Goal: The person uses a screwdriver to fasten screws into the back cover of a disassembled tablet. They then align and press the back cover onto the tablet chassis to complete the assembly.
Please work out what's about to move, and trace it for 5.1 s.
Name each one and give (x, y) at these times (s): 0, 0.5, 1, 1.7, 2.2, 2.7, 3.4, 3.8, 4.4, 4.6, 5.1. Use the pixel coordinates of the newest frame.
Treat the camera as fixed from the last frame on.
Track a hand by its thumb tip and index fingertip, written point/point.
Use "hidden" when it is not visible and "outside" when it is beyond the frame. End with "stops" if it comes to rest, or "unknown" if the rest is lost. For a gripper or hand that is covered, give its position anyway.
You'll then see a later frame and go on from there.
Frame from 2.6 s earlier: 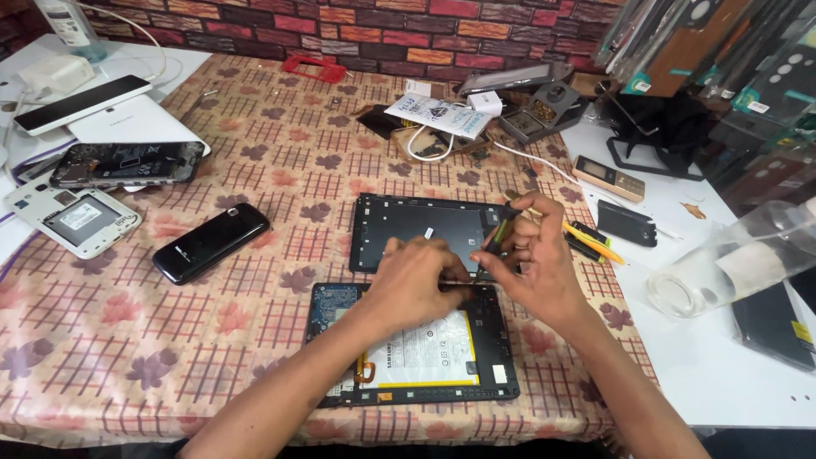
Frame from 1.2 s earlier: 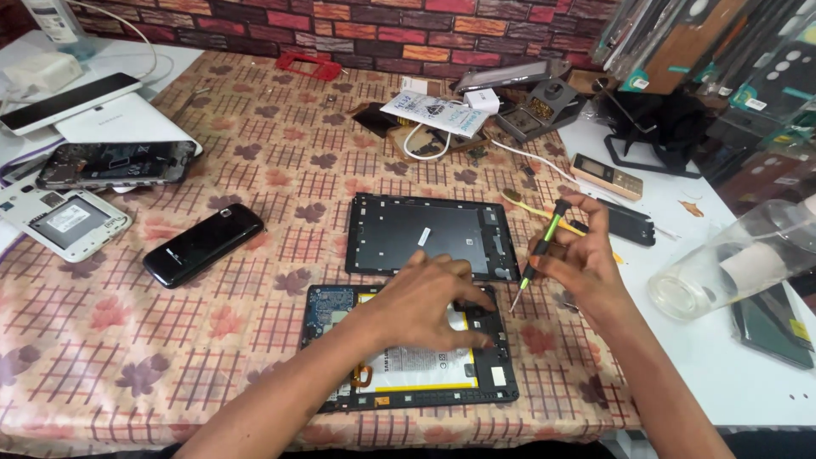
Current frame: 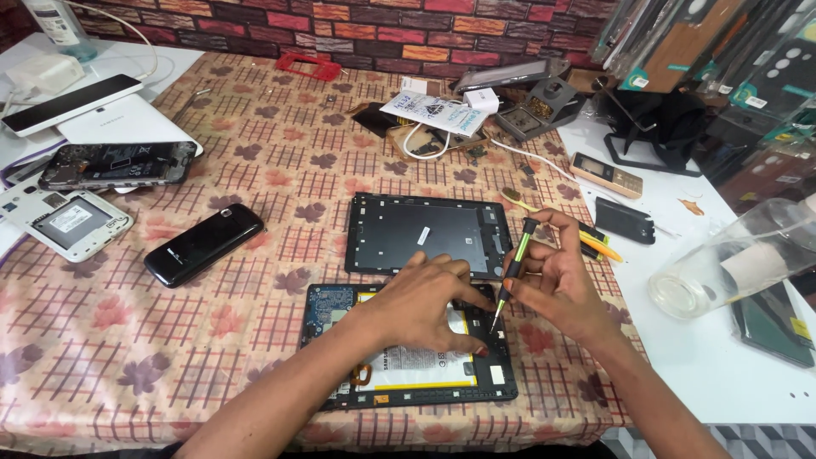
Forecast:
black and green precision screwdriver: (514, 269) (522, 292) (514, 294) (523, 292) (520, 283) (526, 279) (522, 289) (524, 283) (476, 207) (470, 213) (477, 211)
left hand: (473, 362)/(482, 314) (476, 363)/(483, 314) (471, 362)/(480, 312) (474, 362)/(481, 311) (474, 362)/(479, 309) (476, 362)/(484, 314) (476, 366)/(484, 316) (447, 257)/(463, 248) (425, 213)/(433, 200) (426, 220)/(434, 206) (425, 260)/(435, 255)
right hand: (507, 283)/(534, 220) (504, 316)/(541, 259) (513, 312)/(499, 304) (521, 306)/(526, 272) (514, 301)/(545, 254) (505, 289)/(517, 261) (507, 313)/(524, 261) (503, 308)/(542, 243) (466, 236)/(497, 168) (459, 242)/(493, 177) (465, 235)/(502, 175)

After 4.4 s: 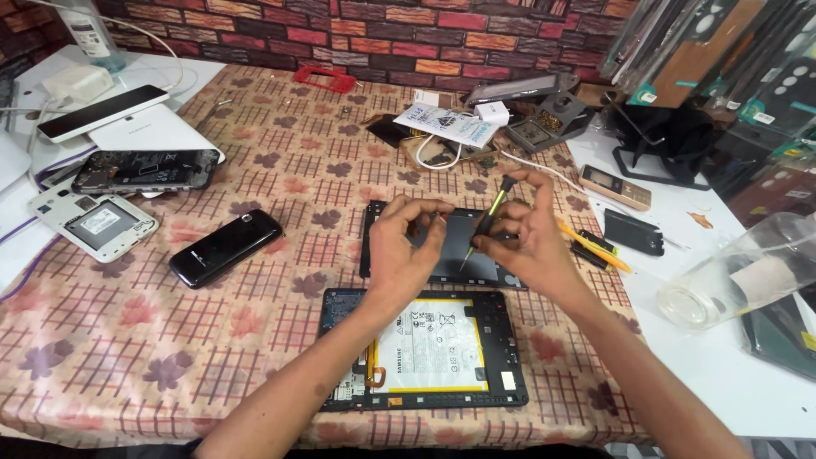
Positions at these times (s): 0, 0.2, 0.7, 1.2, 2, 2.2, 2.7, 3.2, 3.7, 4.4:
black and green precision screwdriver: (490, 215) (484, 221) (491, 219) (510, 237) (498, 318) (494, 325) (496, 328) (503, 343) (511, 358) (512, 361)
left hand: (440, 221)/(448, 208) (442, 227)/(449, 214) (439, 266)/(449, 261) (458, 286)/(463, 275) (482, 366)/(481, 334) (478, 368)/(479, 328) (477, 369)/(481, 335) (467, 370)/(480, 343) (480, 373)/(488, 343) (475, 370)/(487, 338)
right hand: (480, 243)/(511, 178) (473, 249)/(507, 187) (479, 242)/(516, 184) (503, 259)/(529, 183) (498, 347)/(495, 260) (496, 355)/(492, 271) (498, 359)/(493, 277) (498, 383)/(509, 308) (518, 363)/(527, 320) (505, 392)/(520, 335)

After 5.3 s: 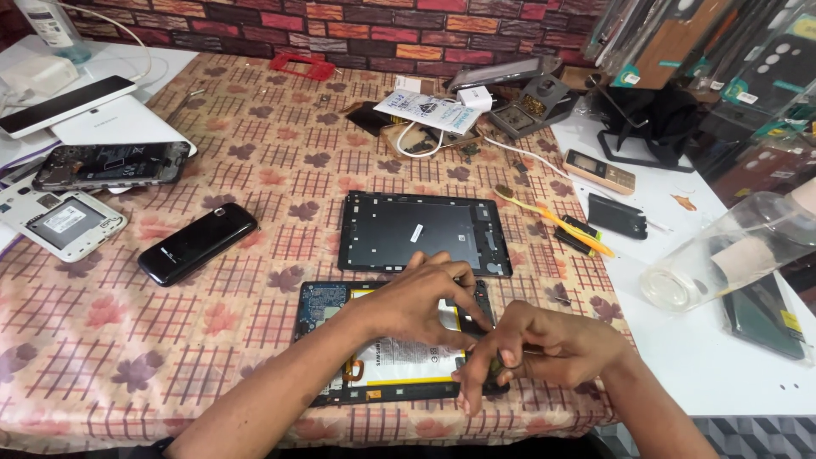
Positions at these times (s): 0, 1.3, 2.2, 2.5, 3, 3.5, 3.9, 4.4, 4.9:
black and green precision screwdriver: (495, 366) (507, 342) (502, 348) (483, 332) (498, 342) (471, 196) (464, 198) (475, 191) (479, 190)
left hand: (462, 363)/(479, 332) (467, 365)/(480, 334) (458, 363)/(479, 330) (466, 331)/(473, 307) (402, 205)/(399, 198) (358, 169)/(365, 153) (384, 234)/(409, 221) (423, 245)/(422, 234) (424, 242)/(423, 230)
right hand: (509, 379)/(514, 354) (499, 359)/(538, 298) (503, 370)/(522, 324) (496, 358)/(479, 315) (499, 357)/(522, 301) (469, 210)/(500, 163) (457, 209)/(496, 167) (468, 202)/(514, 161) (471, 202)/(519, 159)

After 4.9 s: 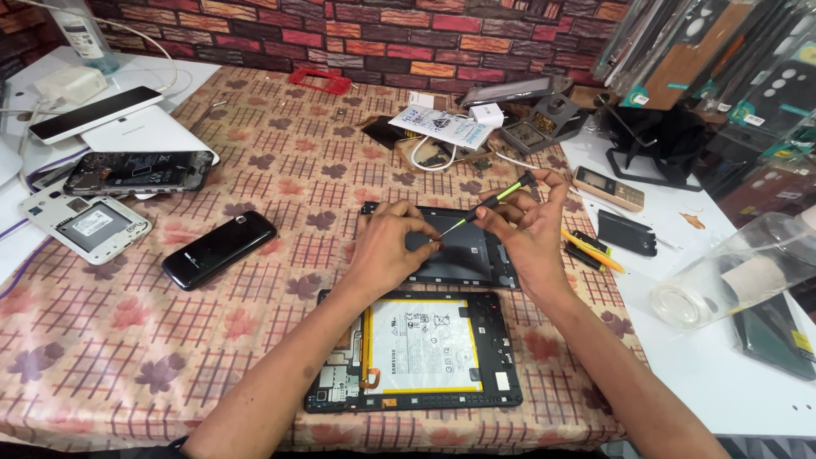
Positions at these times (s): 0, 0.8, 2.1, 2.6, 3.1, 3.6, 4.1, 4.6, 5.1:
black and green precision screwdriver: (491, 203) (524, 206) (524, 328) (526, 327) (528, 325) (525, 329) (524, 330) (541, 362) (537, 353)
left hand: (437, 253)/(435, 241) (451, 283)/(454, 260) (479, 384)/(497, 362) stops
right hand: (483, 214)/(530, 174) (517, 226)/(550, 164) (528, 342)/(531, 268) (530, 342)/(533, 270) (531, 344)/(534, 271) (529, 343)/(530, 268) (528, 344)/(530, 271) (550, 380)/(559, 340) (554, 369)/(563, 328)

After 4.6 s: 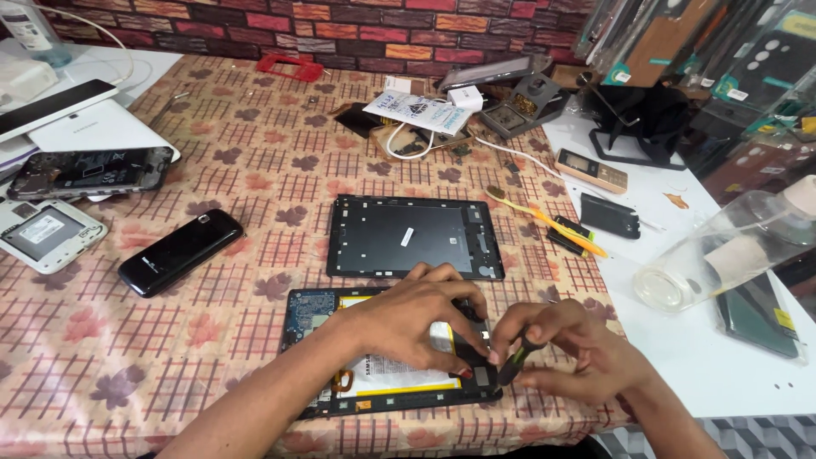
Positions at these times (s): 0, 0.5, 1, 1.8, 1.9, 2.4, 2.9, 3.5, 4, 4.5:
black and green precision screwdriver: (515, 361) (511, 352) (529, 347) (516, 355) (511, 356) (506, 293) (478, 318) (473, 308) (514, 201) (529, 210)
grey Samsung tablet back cover: (413, 237) (413, 237) (413, 237) (413, 237) (413, 237) (413, 237) (413, 237) (417, 233) (411, 202) (433, 199)
left hand: (456, 386)/(474, 362) (451, 386)/(472, 361) (457, 380)/(475, 359) (426, 240)/(440, 219) (416, 230)/(430, 206) (366, 186)/(377, 163) (329, 170)/(335, 144) (361, 232)/(330, 193) (316, 183)/(318, 154) (336, 181)/(336, 159)
right hand: (525, 378)/(532, 338) (529, 367)/(536, 325) (506, 376)/(553, 303) (521, 381)/(541, 327) (524, 369)/(537, 312) (508, 320)/(487, 282) (488, 421)/(455, 293) (488, 421)/(439, 269) (487, 228)/(498, 176) (500, 218)/(511, 212)

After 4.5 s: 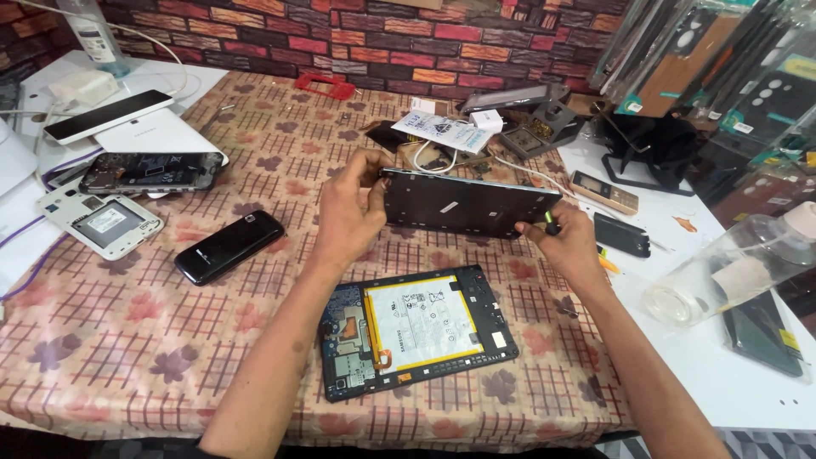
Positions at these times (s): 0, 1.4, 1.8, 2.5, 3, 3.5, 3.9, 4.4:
black and green precision screwdriver: (549, 221) (515, 258) (507, 269) (496, 281) (491, 294) stops
grey Samsung tablet back cover: (463, 205) (427, 303) (420, 319) (414, 323) (411, 331) (415, 326) stops
left hand: (380, 184)/(382, 164) (364, 286)/(373, 261) (351, 305)/(364, 276) (347, 309)/(356, 282) (348, 380)/(379, 274) (352, 418)/(379, 332) (358, 414)/(374, 364) (358, 403)/(367, 378)
right hand: (522, 226)/(532, 222) (512, 285)/(495, 272) (504, 296)/(483, 283) (497, 336)/(460, 281) (504, 353)/(455, 281) (508, 351)/(461, 286) (509, 355)/(457, 281) (511, 357)/(453, 274)

